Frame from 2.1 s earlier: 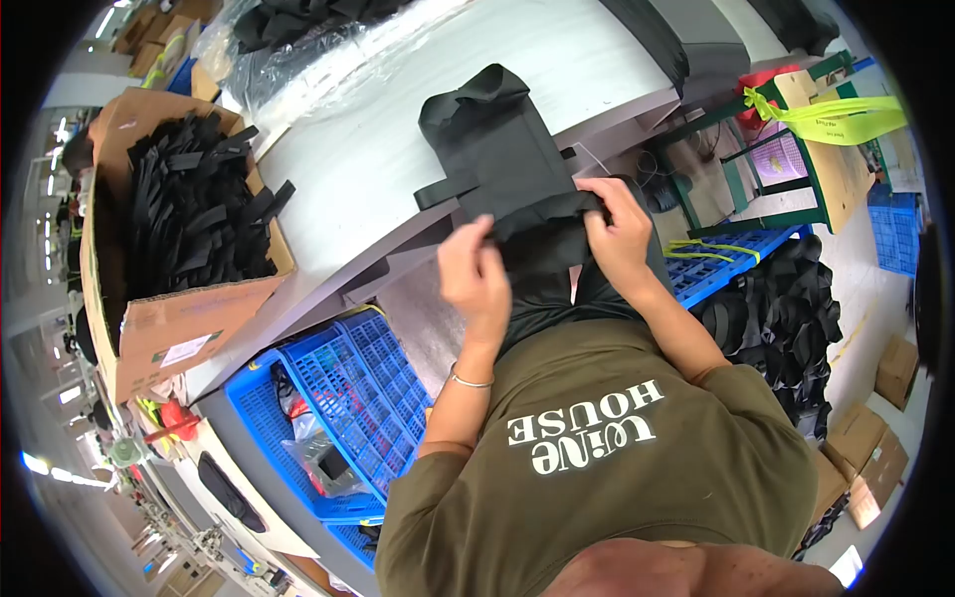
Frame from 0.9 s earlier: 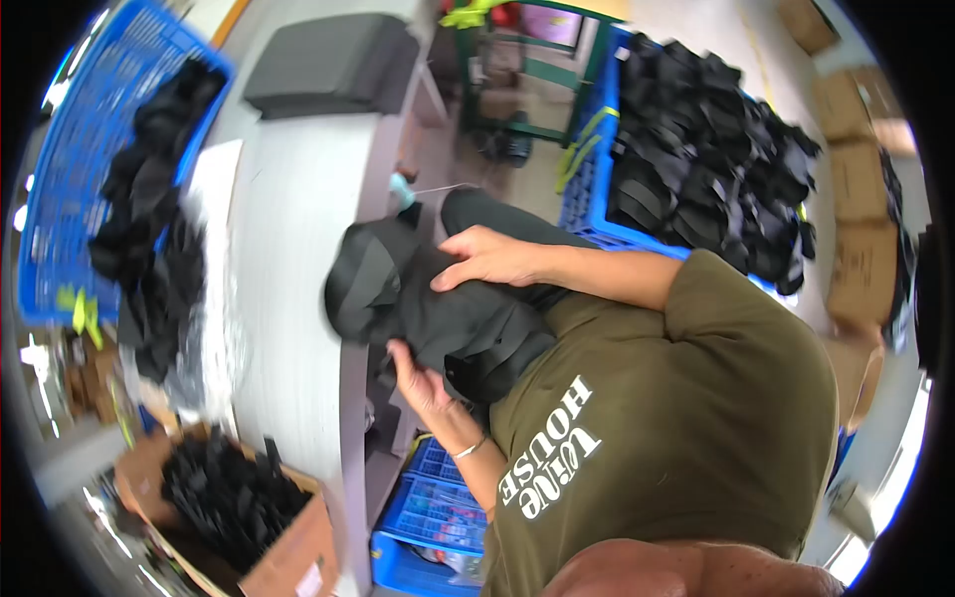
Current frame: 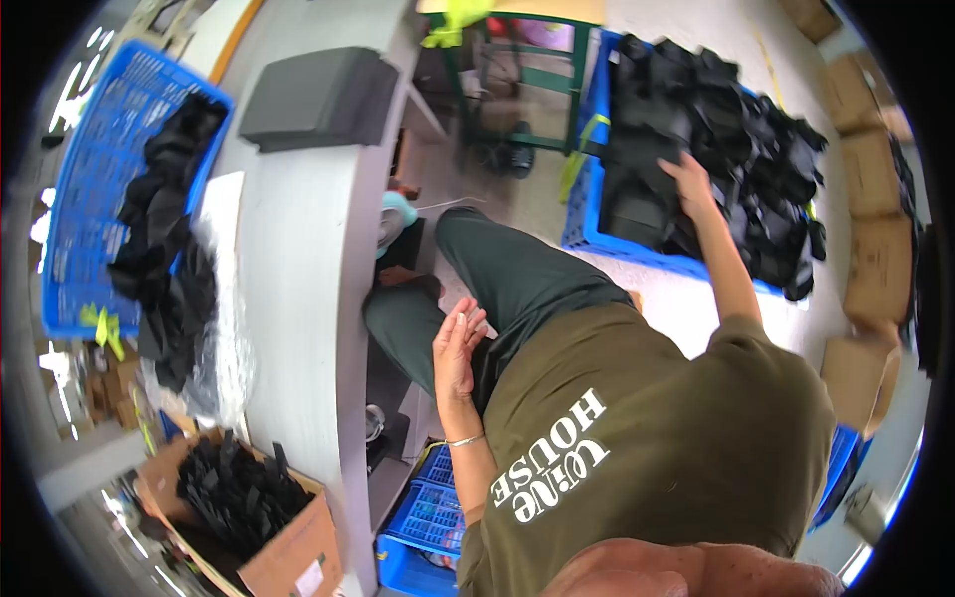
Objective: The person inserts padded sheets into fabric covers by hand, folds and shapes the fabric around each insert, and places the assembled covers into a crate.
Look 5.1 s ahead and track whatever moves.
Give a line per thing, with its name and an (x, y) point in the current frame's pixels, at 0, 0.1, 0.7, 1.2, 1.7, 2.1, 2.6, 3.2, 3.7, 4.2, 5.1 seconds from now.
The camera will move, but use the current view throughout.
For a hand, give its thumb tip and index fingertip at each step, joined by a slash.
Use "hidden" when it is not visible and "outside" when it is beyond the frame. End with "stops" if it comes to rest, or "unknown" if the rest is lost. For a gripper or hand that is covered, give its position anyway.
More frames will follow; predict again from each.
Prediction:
black fabric cover with strap loop: (645, 167) (647, 195) (647, 195) hidden hidden hidden hidden hidden hidden hidden hidden
black fabric cover with strap loop: hidden hidden hidden (180, 307) (266, 360) (332, 328) (373, 331) (370, 324) (358, 341) (313, 414) (395, 417)
left hand: (461, 314)/(467, 301) (453, 320)/(460, 308) (341, 350)/(347, 333) (185, 324)/(180, 331) (284, 377)/(274, 374) (428, 357)/(413, 351) (346, 360)/(346, 360) (313, 333)/(321, 330) (299, 357)/(307, 352) (239, 401)/(251, 392) (335, 403)/(348, 392)
right hand: (660, 162)/(658, 149) (684, 172)/(710, 149) (620, 209)/(623, 174) (532, 221)/(519, 196) (331, 370)/(307, 375) (322, 311)/(310, 300) (324, 312)/(323, 316) (359, 331)/(337, 318) (351, 340)/(332, 334) (376, 450)/(359, 437) (350, 366)/(356, 371)

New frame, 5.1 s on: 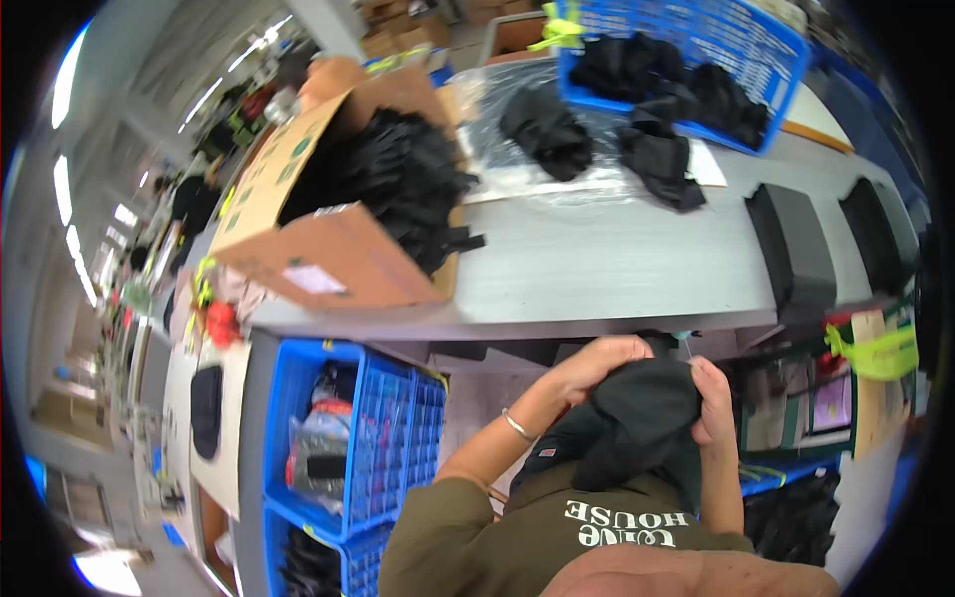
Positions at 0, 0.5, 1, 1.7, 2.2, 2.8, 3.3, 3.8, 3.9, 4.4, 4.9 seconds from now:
black fabric cover with strap loop: (642, 410) (680, 410) (668, 361) (626, 348) (620, 362) (641, 361) (619, 367) (624, 324) (624, 305) (653, 253) (674, 252)
left hand: (642, 350)/(652, 361) (661, 415)/(682, 407) (634, 353)/(656, 349) (617, 361)/(635, 345) (603, 377)/(619, 352) (598, 380)/(627, 367) (578, 350)/(618, 346) (562, 317)/(591, 312) (570, 304)/(591, 298) (585, 283)/(582, 271) (652, 269)/(656, 263)
right hand: (692, 368)/(682, 371) (604, 370)/(600, 378) (614, 390)/(610, 397) (675, 371)/(668, 371) (701, 346)/(692, 349) (721, 307)/(703, 299) (674, 349)/(667, 338) (702, 344)/(700, 338) (711, 311)/(713, 300) (711, 284)/(714, 277) (680, 297)/(690, 285)

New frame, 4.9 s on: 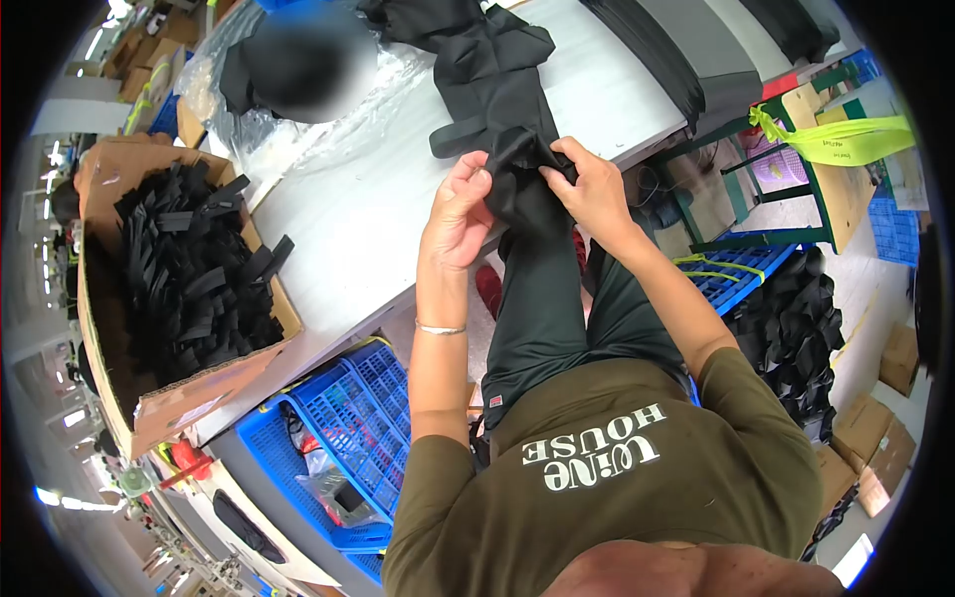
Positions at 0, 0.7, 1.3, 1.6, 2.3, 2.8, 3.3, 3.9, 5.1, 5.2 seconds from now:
black fabric cover with strap loop: (507, 119) (488, 129) (492, 123) (487, 131) (489, 119) (489, 119) (489, 119) (489, 119) (522, 136) (540, 152)
dark gray padded sheet: hidden hidden hidden hidden hidden (694, 25) (652, 204) (519, 268) (601, 210) hidden
left hand: (484, 172)/(488, 153) (461, 187)/(449, 157) (462, 190)/(461, 171) (453, 181)/(451, 174) (463, 226)/(415, 204) (592, 265)/(584, 232) (606, 230)/(654, 223) (528, 289)/(546, 248) (568, 250)/(590, 233) (601, 281)/(627, 269)
right hand: (546, 173)/(553, 149) (540, 153)/(550, 147) (587, 153)/(577, 125) (580, 152)/(569, 136) (677, 52)/(690, 29) (681, 68)/(690, 62) (655, 304)/(659, 293) (615, 332)/(627, 330) (580, 245)/(579, 209) (563, 237)/(561, 205)

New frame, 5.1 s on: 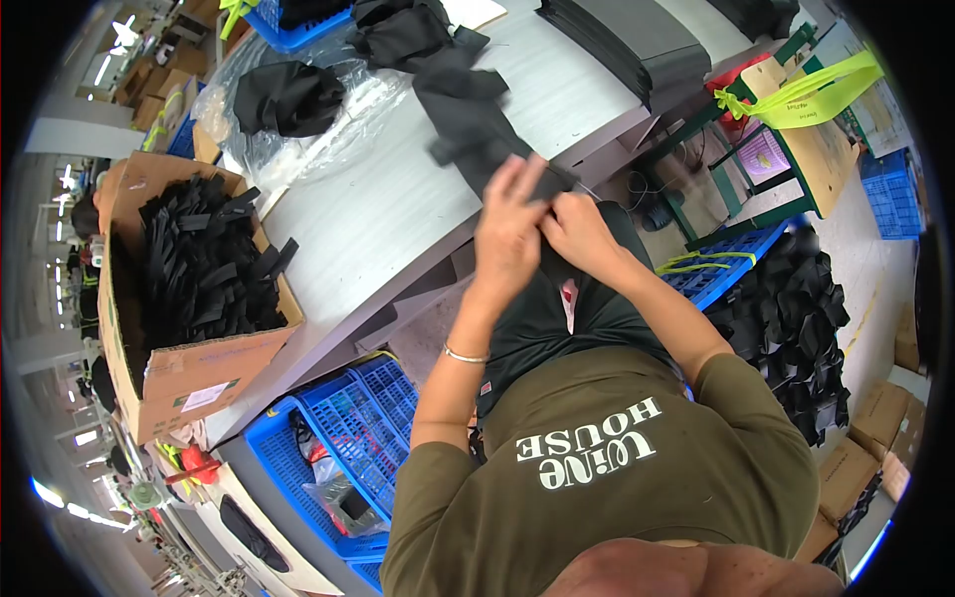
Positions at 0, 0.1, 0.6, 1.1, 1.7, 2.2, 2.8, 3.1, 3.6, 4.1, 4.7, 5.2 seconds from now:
black fabric cover with strap loop: (485, 134) (503, 147) (530, 143) (529, 151) (526, 150) (503, 137) (486, 136) (478, 154) (477, 194) (496, 210) (537, 266) (534, 268)
left hand: (524, 221)/(541, 203) (556, 246)/(578, 231) (561, 247)/(507, 200) (534, 253)/(528, 203) (535, 248)/(519, 204) (481, 237)/(480, 219) (517, 234)/(518, 225) (524, 243)/(528, 234) (479, 166)/(461, 133) (475, 272)/(468, 268) (522, 280)/(512, 258) (511, 271)/(508, 256)
right hand: (539, 220)/(536, 189) (529, 219)/(524, 190) (572, 163)/(545, 158) (571, 174)/(543, 174) (564, 176)/(534, 176) (504, 209)/(493, 194) (495, 226)/(484, 205) (472, 221)/(470, 205) (484, 271)/(483, 254) (520, 307)/(519, 287) (587, 232)/(579, 213) (572, 228)/(557, 220)

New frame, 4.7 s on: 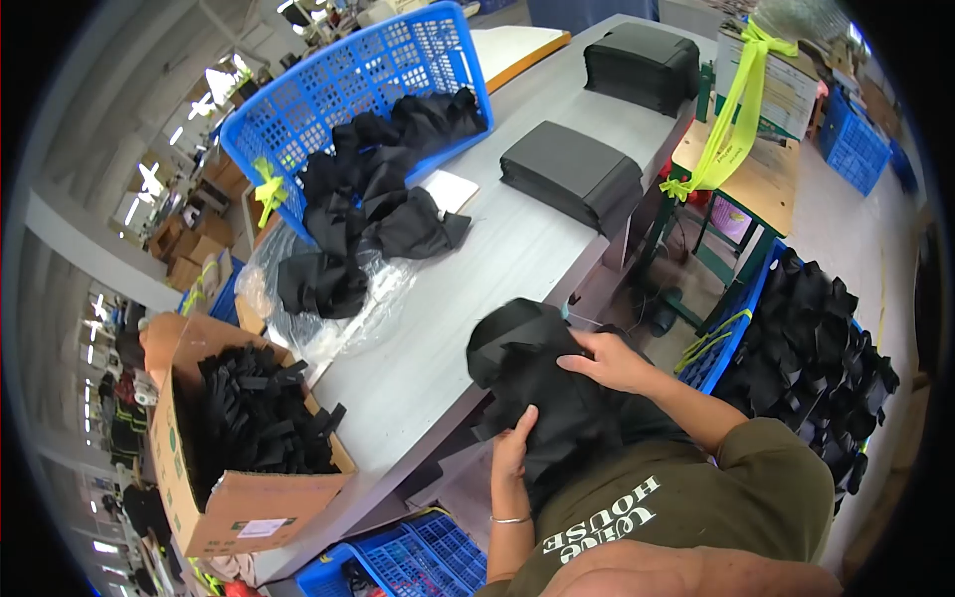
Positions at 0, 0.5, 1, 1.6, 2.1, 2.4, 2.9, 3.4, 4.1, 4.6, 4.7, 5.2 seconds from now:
black fabric cover with strap loop: (545, 396) (552, 398) (529, 383) (523, 364) (518, 350) (516, 377) (519, 374) (534, 383) (692, 350) (750, 380) (753, 381) hidden
left hand: (530, 408)/(521, 393) (522, 403)/(519, 393) (497, 404)/(502, 407) (533, 349)/(518, 316) (502, 378)/(474, 370) (513, 405)/(519, 401) (526, 404)/(518, 403) (532, 404)/(522, 395) (592, 403)/(594, 395) (576, 408)/(581, 400) (575, 411)/(582, 402) (555, 408)/(573, 393)
right hand: (566, 355)/(559, 343) (559, 356)/(548, 354) (555, 368)/(550, 372) (558, 353)/(550, 360) (576, 364)/(566, 353) (586, 384)/(567, 383) (541, 373)/(535, 368) (549, 381)/(547, 370) (713, 355)/(708, 341) (753, 407)/(756, 384) (757, 401)/(760, 391) (507, 273)/(499, 267)

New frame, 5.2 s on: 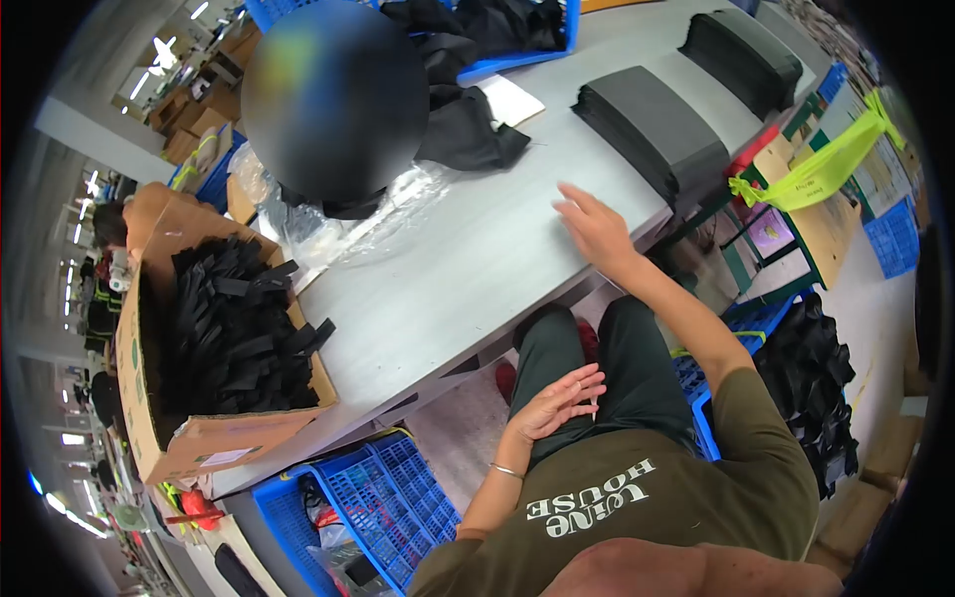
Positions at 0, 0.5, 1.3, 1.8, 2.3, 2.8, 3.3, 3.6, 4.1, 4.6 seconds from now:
black fabric cover: (467, 131) (461, 166) (562, 260) (584, 336) (615, 339) (610, 376) (556, 344) (592, 347) (582, 390) (569, 418)
left hand: (577, 383)/(596, 368) (570, 383)/(590, 367) (590, 297)/(588, 293) (653, 401)/(653, 395) (588, 316)/(586, 316) (581, 296)/(578, 298) (480, 261)/(486, 265) (543, 305)/(544, 304) (560, 333)/(565, 331) (517, 336)/(536, 341)
right hand: (569, 219)/(563, 210) (504, 211)/(498, 176) (580, 333)/(578, 316) (557, 284)/(550, 273) (566, 294)/(559, 294) (588, 401)/(577, 381) (632, 410)/(624, 404) (615, 361)/(638, 311) (576, 353)/(567, 324) (604, 354)/(588, 361)

